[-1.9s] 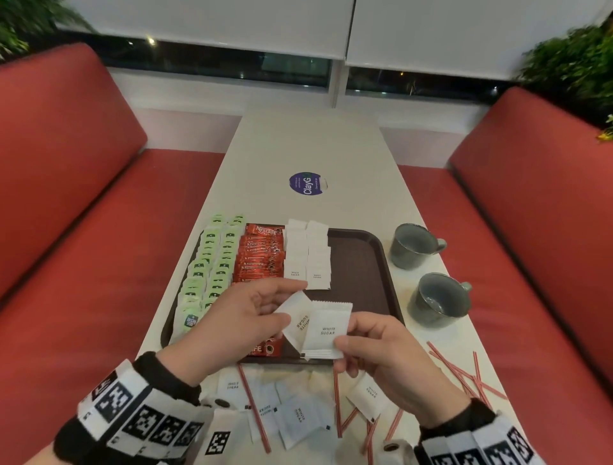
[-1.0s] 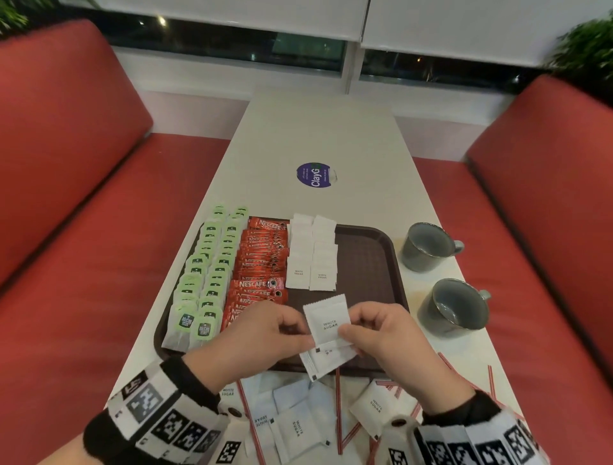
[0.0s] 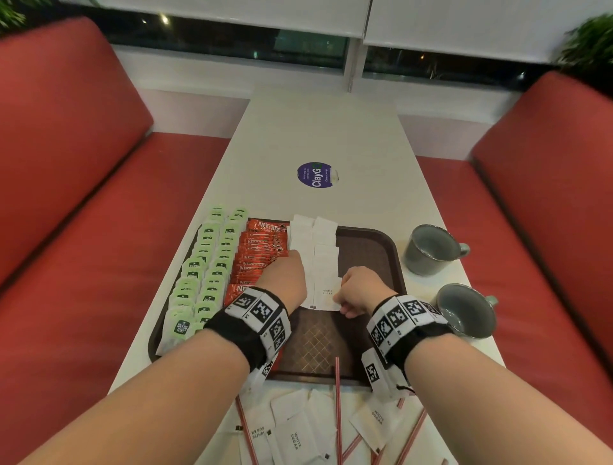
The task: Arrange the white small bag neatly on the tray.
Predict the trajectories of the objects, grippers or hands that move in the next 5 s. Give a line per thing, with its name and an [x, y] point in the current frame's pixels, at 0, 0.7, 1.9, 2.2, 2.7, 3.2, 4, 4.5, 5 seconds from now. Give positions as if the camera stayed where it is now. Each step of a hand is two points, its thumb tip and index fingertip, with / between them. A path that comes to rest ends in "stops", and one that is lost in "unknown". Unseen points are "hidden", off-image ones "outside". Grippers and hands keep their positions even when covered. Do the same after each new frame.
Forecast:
white sugar packet: hidden outside outside outside outside [270, 386] [294, 306] [296, 317] [304, 307]
white sugar packet: hidden outside outside outside hidden [370, 400] [327, 308] [327, 311] [327, 313]
left hand: [288, 281]/[293, 265] [246, 332]/[243, 308] outside/[202, 447] outside/[213, 464] outside/[214, 441] [258, 354]/[265, 357] [279, 305]/[281, 298] [297, 298]/[305, 293] [296, 280]/[305, 283]
right hand: [339, 299]/[340, 292] [305, 328]/[311, 316] outside outside outside [376, 389]/[388, 402] [334, 308]/[340, 315] [303, 307]/[305, 305] [336, 302]/[334, 307]

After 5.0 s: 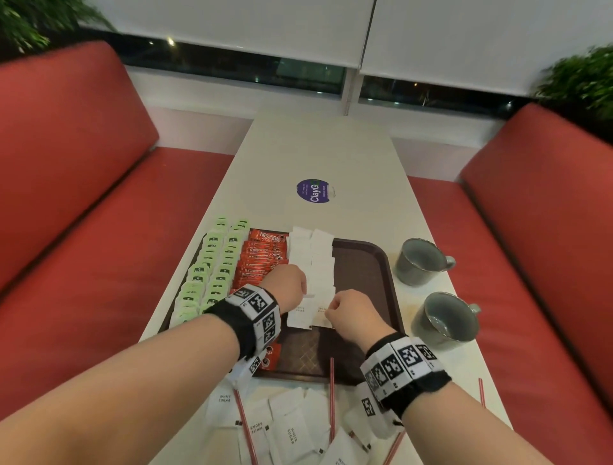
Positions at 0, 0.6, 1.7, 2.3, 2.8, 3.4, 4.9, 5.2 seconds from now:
white sugar packet: [292, 436] [292, 436] [292, 436] [292, 436] [292, 436] [271, 439] [371, 443] [424, 451]
white sugar packet: hidden hidden hidden hidden hidden [247, 437] [264, 422] [330, 430]
left hand: [295, 286]/[303, 289] [292, 277]/[296, 283] [295, 271]/[301, 267] [186, 374]/[195, 359] [245, 419]/[267, 394] [253, 442]/[262, 395] [255, 430]/[266, 421] [321, 431]/[338, 421]
right hand: [332, 307]/[330, 312] [328, 320]/[327, 303] [335, 320]/[325, 317] [340, 322]/[337, 325] [294, 441]/[286, 400] [281, 445]/[268, 407] outside/[353, 420] outside/[398, 454]

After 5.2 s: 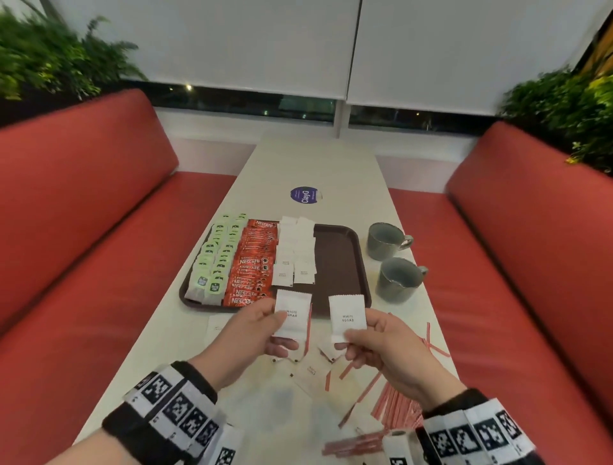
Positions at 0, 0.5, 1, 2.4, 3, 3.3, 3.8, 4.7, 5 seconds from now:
white sugar packet: [348, 317] [364, 338] [315, 279] [303, 274] stops
white sugar packet: [292, 314] [304, 319] [271, 282] [287, 272] [281, 275] stops
white sugar packet: hidden hidden hidden hidden [228, 330] [228, 330] [228, 336] [281, 299] [280, 307]
white sugar packet: hidden hidden hidden hidden hidden hidden [293, 314] [307, 319] [308, 319]
left hand: [285, 313]/[297, 308] [293, 332]/[303, 313] [262, 279]/[267, 280] [278, 272]/[284, 272] [229, 346]/[230, 324] [244, 348]/[234, 323] [227, 349]/[225, 335] [277, 316]/[279, 293] [283, 317]/[286, 295]
right hand: [344, 334]/[333, 324] [367, 339]/[361, 354] [324, 283]/[327, 285] [303, 285]/[311, 272] [290, 343]/[280, 333] [287, 330]/[272, 327] [300, 315]/[306, 320] [312, 324]/[308, 319] [315, 321]/[309, 316]

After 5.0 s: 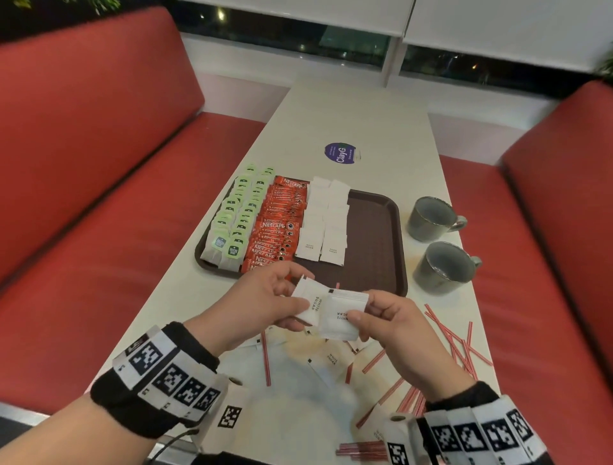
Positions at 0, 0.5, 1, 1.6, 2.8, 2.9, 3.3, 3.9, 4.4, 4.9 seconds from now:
white sugar packet: [310, 299] [312, 310] [302, 275] [309, 249] stops
white sugar packet: [342, 315] [343, 304] [365, 290] [343, 244] [329, 256] [329, 256] [329, 256] hidden hidden hidden
white sugar packet: hidden hidden [314, 313] [314, 313] [314, 313] [314, 313] [313, 300] [312, 277] [337, 291] [370, 290]
left hand: [310, 304]/[315, 278] [316, 320]/[310, 312] [291, 277]/[288, 276] [299, 242]/[300, 244] [274, 274]/[278, 269] [258, 301]/[262, 290] [310, 320]/[300, 306] [308, 295]/[295, 296] [313, 279]/[322, 287] [301, 267]/[313, 272]
right hand: [347, 313]/[341, 308] [353, 301]/[342, 303] [361, 313]/[355, 299] [353, 240]/[347, 242] [329, 260]/[328, 253] [324, 290]/[317, 286] [316, 310]/[309, 296] [319, 287]/[327, 268] [344, 284]/[338, 278] [376, 289]/[370, 287]

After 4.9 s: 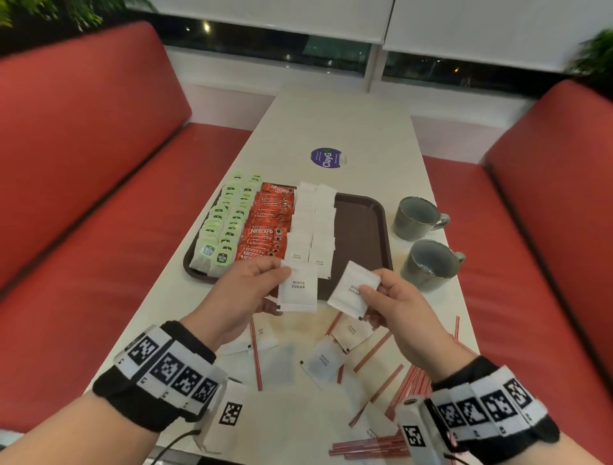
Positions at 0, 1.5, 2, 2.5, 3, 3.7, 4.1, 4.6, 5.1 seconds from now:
white sugar packet: [354, 290] [321, 269] [319, 271] [319, 272] [319, 272] [319, 272] [319, 272] [319, 272] hidden
white sugar packet: [298, 286] [300, 257] [297, 261] [295, 263] [295, 263] hidden hidden hidden hidden
white sugar packet: [324, 361] [324, 361] [324, 361] [319, 359] [315, 358] [309, 294] [295, 285] [293, 257] [297, 270]
white sugar packet: [351, 331] [351, 331] [351, 331] [351, 330] [354, 328] [355, 308] [326, 285] [341, 267] [320, 275]
left hand: [286, 270]/[298, 274] [293, 260]/[298, 258] [296, 261]/[300, 257] [343, 363]/[323, 345] [308, 366]/[309, 345] [297, 289]/[298, 273] [287, 284]/[287, 260] [277, 253]/[290, 240] [284, 260]/[296, 250]
right hand: [360, 288]/[354, 287] [318, 282]/[318, 256] [316, 272]/[317, 252] [346, 335]/[371, 330] [350, 338]/[356, 321] [363, 308]/[358, 307] [335, 285]/[326, 282] [352, 265]/[354, 269] [325, 277]/[326, 256]

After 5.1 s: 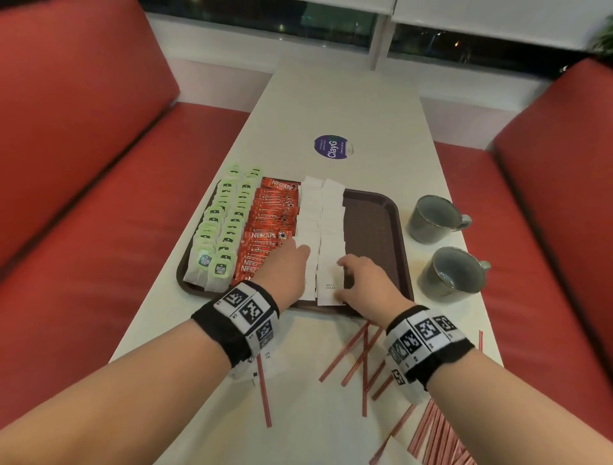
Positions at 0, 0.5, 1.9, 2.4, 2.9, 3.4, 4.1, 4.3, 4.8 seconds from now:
white sugar packet: hidden hidden [242, 349] [222, 347] [279, 329] [292, 299] [303, 258] [306, 256] [305, 266]
white sugar packet: [397, 454] [397, 454] [373, 432] [371, 390] [387, 364] [383, 340] [362, 293] [359, 293] [359, 272]
left hand: [291, 271]/[304, 258] [293, 277]/[302, 273] [241, 365]/[241, 329] [215, 335]/[214, 332] [265, 320]/[268, 312] [280, 290]/[280, 281] [294, 246]/[298, 240] [298, 245]/[304, 240] [295, 250]/[303, 247]
right hand: [337, 290]/[337, 264] [327, 291]/[330, 269] [377, 435]/[385, 433] [387, 384]/[394, 401] [402, 376]/[400, 356] [380, 328]/[366, 328] [354, 308]/[356, 284] [350, 302]/[351, 284] [354, 269]/[359, 274]

